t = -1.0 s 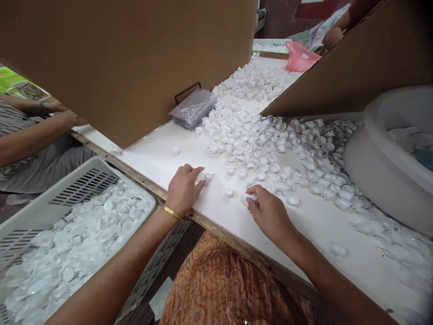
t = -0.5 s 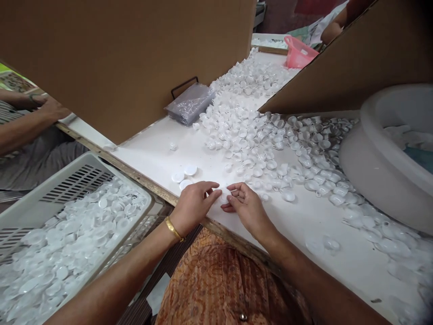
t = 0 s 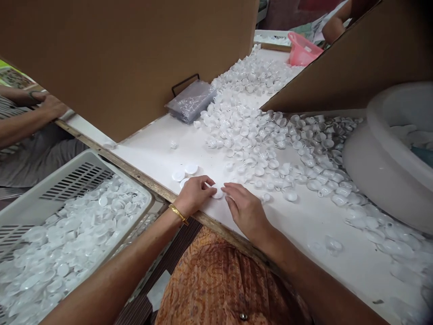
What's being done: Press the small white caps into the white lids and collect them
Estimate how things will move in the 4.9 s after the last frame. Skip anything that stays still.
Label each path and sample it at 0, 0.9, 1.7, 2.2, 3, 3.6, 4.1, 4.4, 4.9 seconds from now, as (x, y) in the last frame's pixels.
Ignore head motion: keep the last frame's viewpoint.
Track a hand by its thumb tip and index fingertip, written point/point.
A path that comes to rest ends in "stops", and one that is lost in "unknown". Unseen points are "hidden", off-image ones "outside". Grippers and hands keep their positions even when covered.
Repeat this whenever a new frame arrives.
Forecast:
round white lid: (217, 193) (215, 197) (202, 184) stops
round white lid: hidden hidden (311, 234) (249, 184) (238, 177) (241, 175) (238, 198) hidden hidden
left hand: (216, 190)/(215, 188) (219, 188)/(217, 184) (245, 191)/(247, 182) (233, 188)/(236, 184) (239, 178)/(240, 177) (241, 177)/(245, 175) (241, 167)/(248, 151) (254, 176)/(262, 158) (251, 179)/(258, 163)
right hand: (230, 197)/(221, 190) (222, 205)/(214, 197) (306, 231)/(300, 230) (254, 187)/(249, 186) (246, 192)/(237, 183) (246, 195)/(238, 183) (246, 205)/(242, 189) (246, 200)/(245, 180) (242, 197)/(234, 178)

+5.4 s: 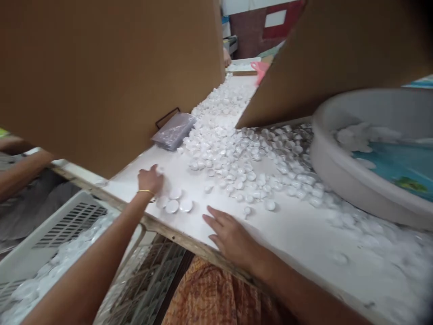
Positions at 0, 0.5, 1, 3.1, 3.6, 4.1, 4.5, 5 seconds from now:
translucent blue scoop: (399, 167) (399, 167) (399, 167) (399, 167) (399, 167) outside outside outside
large pale plastic basin: (375, 155) (375, 155) (375, 155) (375, 155) (375, 155) (375, 155) (375, 155) outside
left hand: (163, 174)/(160, 167) (205, 166)/(202, 153) (238, 206)/(243, 194) unknown
right hand: (210, 235)/(202, 217) (340, 237)/(330, 234) (314, 208)/(316, 188) outside/(432, 116) (395, 129)/(397, 115) outside unknown

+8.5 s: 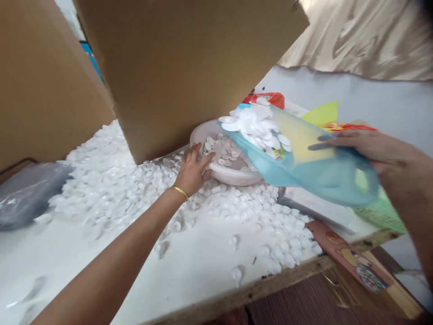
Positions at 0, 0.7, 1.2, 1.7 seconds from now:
translucent blue scoop: (301, 155) (356, 240) (323, 242) (291, 234)
large pale plastic basin: (229, 153) (227, 163) stops
bunch of white lids: (256, 127) (302, 227) (275, 245) (241, 243)
left hand: (209, 170)/(214, 155) (232, 231)/(237, 220) (233, 265)/(239, 251) (186, 217)/(192, 205)
right hand: (325, 141)/(314, 143) (374, 202)/(354, 190) (338, 199)/(324, 193) (293, 185)/(287, 174)

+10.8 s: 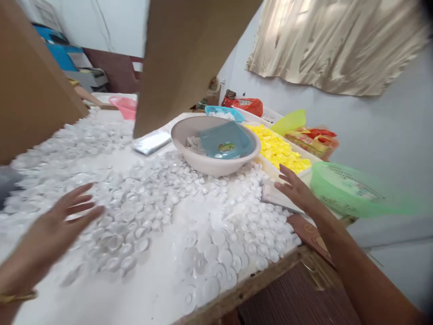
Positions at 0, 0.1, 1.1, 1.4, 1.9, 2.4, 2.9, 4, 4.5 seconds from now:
round white lid: hidden hidden hidden hidden hidden hidden (171, 275) (107, 316) (115, 308)
bunch of white lids: (208, 257) (208, 257) (208, 257) (208, 257) (199, 263) (203, 258) (205, 243) (186, 243) (186, 243)
right hand: (271, 184)/(276, 167) (265, 178)/(271, 157) unknown

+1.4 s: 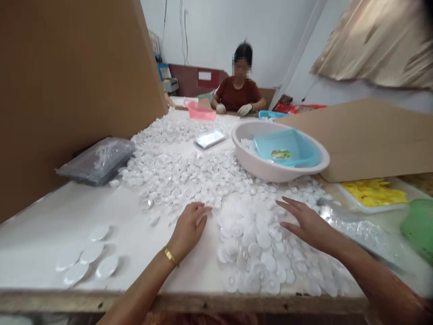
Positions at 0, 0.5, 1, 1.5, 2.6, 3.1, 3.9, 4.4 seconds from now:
round white lid: hidden hidden hidden (221, 251) (180, 256) (183, 254) (179, 256) hidden
bunch of white lids: (249, 244) (249, 251) (251, 250) (255, 237) (242, 228) stops
left hand: (205, 217)/(213, 211) (186, 221)/(192, 216) (198, 244)/(199, 233) (208, 236)/(209, 228) (180, 249)/(182, 244) (183, 250)/(184, 247) (179, 253)/(180, 253) (187, 226)/(192, 213)
right hand: (284, 224)/(279, 205) (213, 230)/(206, 217) (232, 260)/(223, 240) (236, 254)/(226, 237) (191, 261)/(186, 246) (193, 268)/(183, 260) (193, 277)/(179, 264) (193, 274)/(180, 265)

